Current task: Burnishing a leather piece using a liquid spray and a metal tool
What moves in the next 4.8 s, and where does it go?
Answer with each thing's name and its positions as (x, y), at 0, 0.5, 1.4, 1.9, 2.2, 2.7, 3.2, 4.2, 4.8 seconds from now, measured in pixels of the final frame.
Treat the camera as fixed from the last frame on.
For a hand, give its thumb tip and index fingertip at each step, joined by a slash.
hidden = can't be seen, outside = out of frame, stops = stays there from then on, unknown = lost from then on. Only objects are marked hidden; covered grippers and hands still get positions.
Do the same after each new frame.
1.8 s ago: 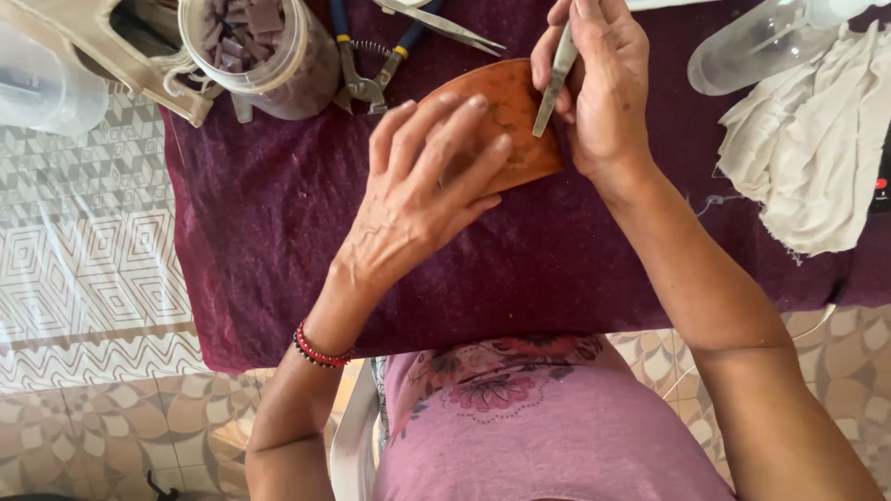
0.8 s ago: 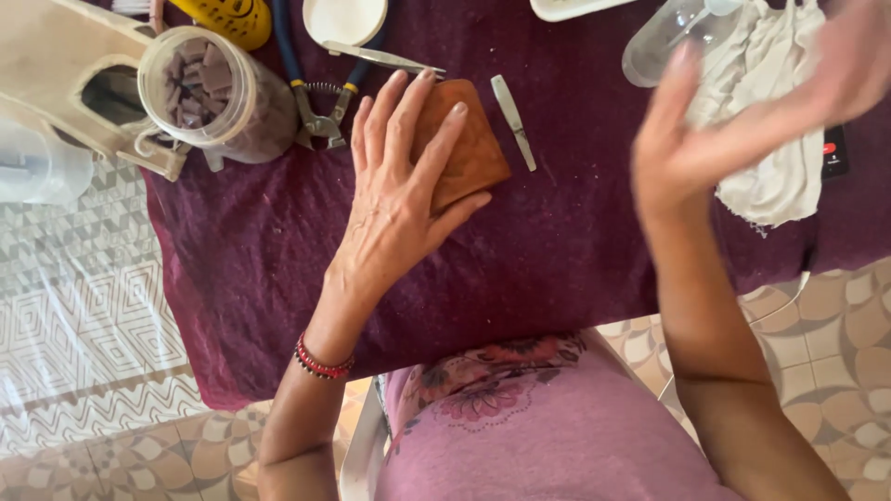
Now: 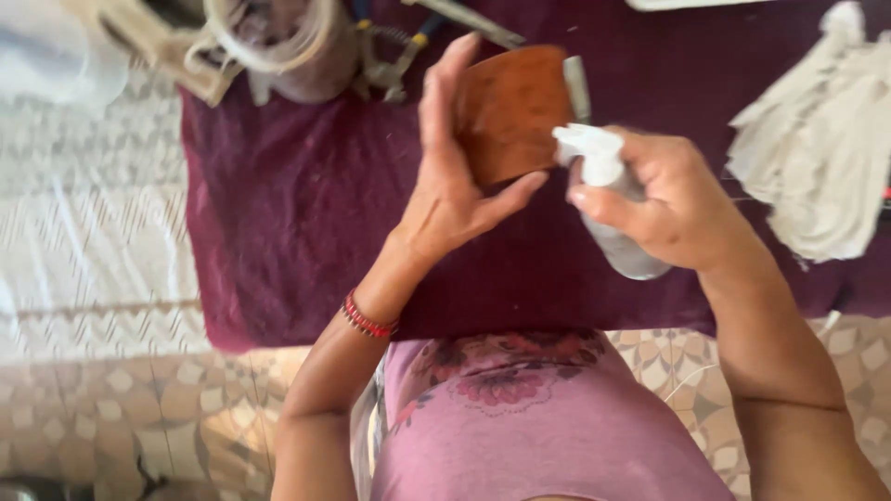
clear spray bottle: (615, 206) (634, 187) (596, 225) (596, 225) (640, 199) (631, 211) (647, 186) (637, 188) (606, 202)
left hand: (545, 172)/(463, 47) (520, 194)/(506, 168) (499, 218)/(505, 216) (507, 222)/(511, 218) (505, 220)/(505, 214) (499, 195)/(498, 195) (488, 191)/(495, 181) (479, 190)/(481, 187) (483, 194)/(487, 184)
right hand: (576, 192)/(562, 167) (596, 165)/(605, 109) (565, 220)/(570, 171) (566, 225)/(577, 195) (612, 182)/(613, 125) (595, 196)/(591, 173) (612, 170)/(609, 129) (601, 174)/(597, 145) (562, 196)/(551, 171)

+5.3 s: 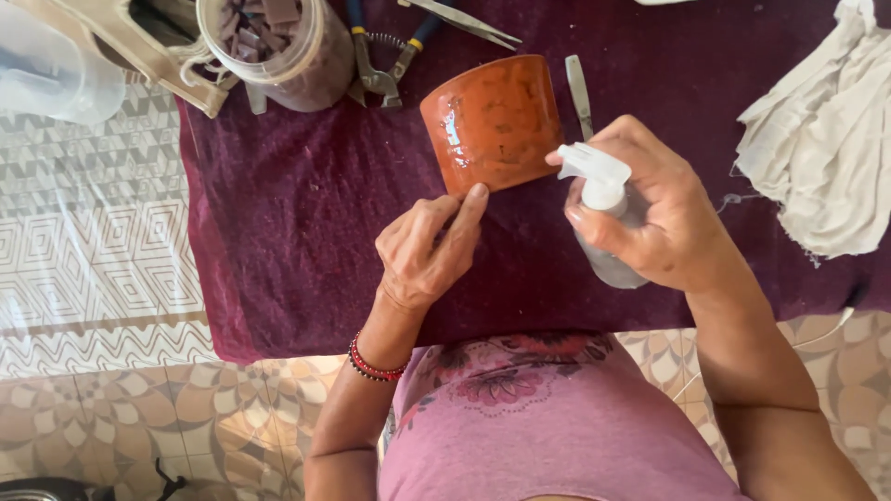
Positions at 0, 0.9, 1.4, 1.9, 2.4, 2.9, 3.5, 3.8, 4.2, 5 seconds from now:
orange terracotta-colored pot: (493, 125) (514, 123) (511, 147) stops
clear spray bottle: (606, 217) (759, 86) (813, 69) stops
printed paper towel roll: hidden hidden hidden hidden outside outside (719, 43) (713, 75) (607, 245) outside
printed paper towel sheet: hidden hidden hidden hidden hidden outside (628, 27) (565, 113) (533, 91) outside
left hand: (465, 202)/(481, 190) (520, 191)/(531, 188) (888, 118)/outside (865, 99)/outside outside outside (496, 175)/(423, 40) (472, 298)/(350, 180) (494, 271)/(447, 242) outside/(119, 5)
right hand: (570, 204)/(555, 167) (725, 155)/(772, 2) unknown

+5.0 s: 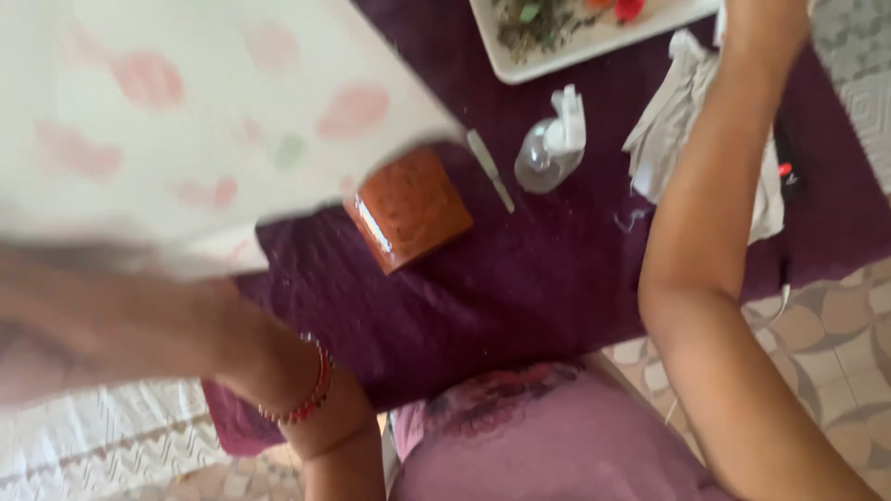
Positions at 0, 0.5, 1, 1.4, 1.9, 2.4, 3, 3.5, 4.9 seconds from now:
orange terracotta-colored pot: (409, 209) (409, 209) (409, 209) (397, 221) (392, 212) (398, 221) (398, 222) (403, 199) (410, 205)
printed paper towel roll: (723, 22) (651, 37) (652, 45) (652, 45) (652, 45) (652, 45) (652, 45) (652, 45) hidden
printed paper towel sheet: (209, 118) (284, 162) (371, 197) (385, 196) (404, 203) (386, 183) (382, 178) (399, 212) (444, 187)
left hand: outside/(61, 221) (136, 146)/(21, 138) (316, 252)/(333, 184) (435, 252)/(338, 180) (426, 248)/(345, 172) (429, 246)/(349, 174) (426, 244)/(344, 174) (426, 250)/(347, 175) (427, 254)/(346, 175)
right hand: (693, 65)/(633, 82) (566, 116)/(497, 208) unknown

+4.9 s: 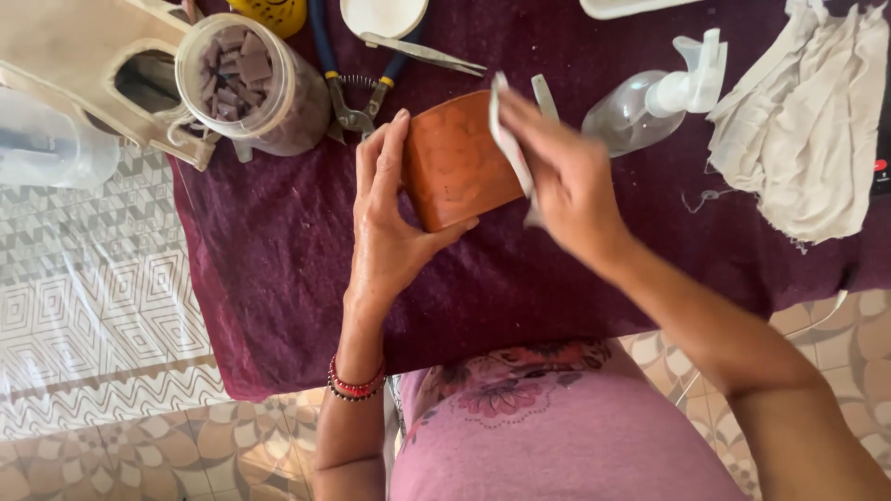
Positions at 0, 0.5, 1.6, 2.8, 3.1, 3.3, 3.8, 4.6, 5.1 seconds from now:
orange terracotta-colored pot: (462, 159) (455, 156) (425, 169) (425, 175) (450, 172) (458, 152) (451, 161) (443, 167) (453, 150)
printed paper towel sheet: (511, 143) (491, 190) (490, 174) (483, 156) (470, 135) (485, 95) (470, 103) (424, 103) (433, 81)
left hand: (477, 217)/(402, 114) (466, 207)/(395, 114) (444, 227)/(362, 142) (440, 232)/(355, 153) (450, 227)/(383, 132) (495, 220)/(358, 139) (478, 221)/(400, 145) (506, 209)/(387, 150) (486, 212)/(361, 129)
right hand: (519, 147)/(503, 105) (484, 223)/(473, 200) (505, 186)/(484, 155) (486, 148)/(466, 116) (492, 136)/(463, 108) (495, 100)/(482, 70) (469, 153)/(450, 127) (436, 105)/(417, 85) (441, 73)/(430, 49)

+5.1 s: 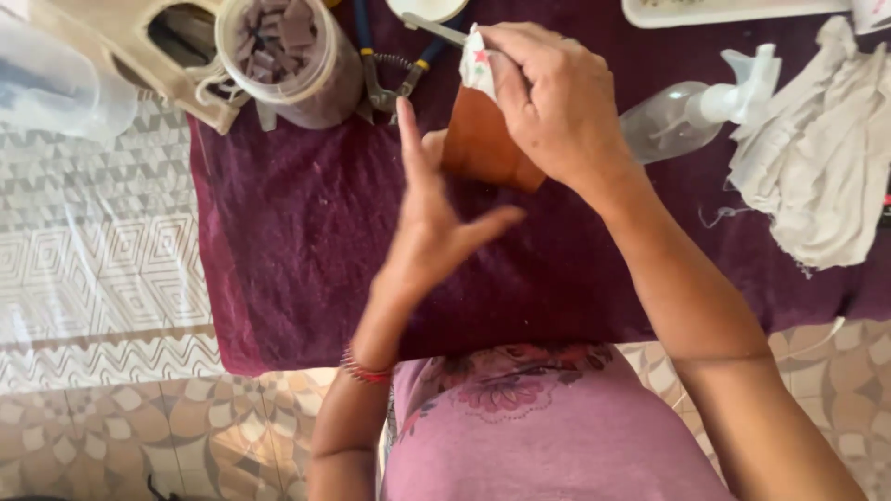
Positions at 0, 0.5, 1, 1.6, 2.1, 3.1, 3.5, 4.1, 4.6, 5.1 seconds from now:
orange terracotta-colored pot: (490, 136) (512, 110) (495, 136) (498, 128) (520, 107) (505, 155) (498, 185) (454, 197) (516, 167) (494, 185)
printed paper towel sheet: (479, 64) (460, 145) (497, 88) (535, 108) (471, 112) (464, 197) (494, 137) (460, 170) (454, 164) (504, 155)
left hand: (513, 203)/(400, 105) (442, 157)/(458, 123) (448, 168)/(452, 133) (447, 181)/(452, 151) (448, 179)/(462, 148) (441, 211)/(444, 179) (443, 216)/(446, 184) (439, 230)/(440, 202) (437, 231)/(441, 213) (442, 229)/(444, 197)
right hand: (491, 56)/(480, 31) (455, 176)/(433, 150) (491, 38)/(508, 82) (546, 56)/(532, 58) (482, 164)/(462, 123) (473, 211)/(444, 208) (489, 98)/(493, 136) (468, 149)/(453, 136) (464, 186)/(442, 156) (523, 129)/(497, 130)

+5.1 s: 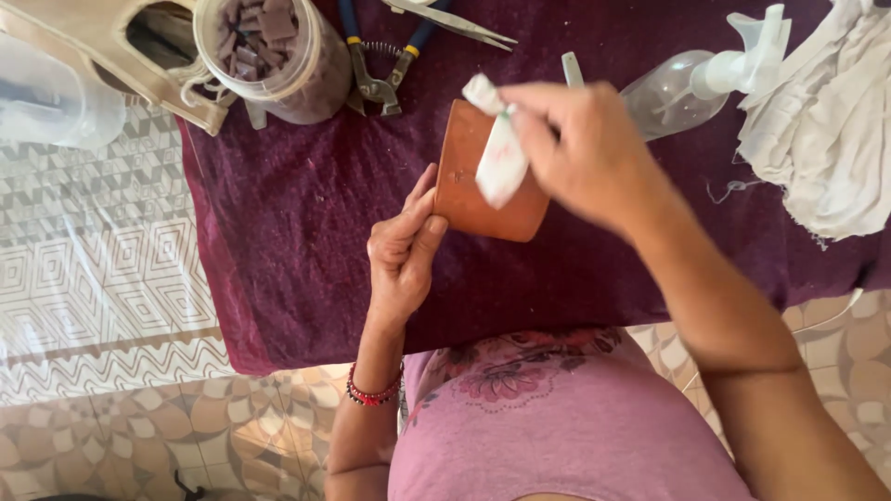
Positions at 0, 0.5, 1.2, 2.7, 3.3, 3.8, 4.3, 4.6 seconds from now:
orange terracotta-colored pot: (490, 174) (483, 173) (455, 173) (454, 169) stops
flat metal tool: (572, 72) (572, 72) hidden (542, 82) (464, 102) (465, 124) stops
printed paper towel sheet: (498, 142) (513, 173) (514, 62) (481, 107) hidden hidden hidden hidden
left hand: (439, 222)/(439, 189) (439, 219)/(438, 184) (384, 183)/(395, 156) (501, 219)/(369, 154) (503, 216)/(374, 147) stops
right hand: (516, 114)/(490, 117) (538, 175)/(522, 140) (532, 87)/(517, 70) (510, 126)/(509, 122) (449, 103)/(451, 79) (460, 103)/(471, 93) (462, 105)/(474, 92) (458, 112)/(462, 97)

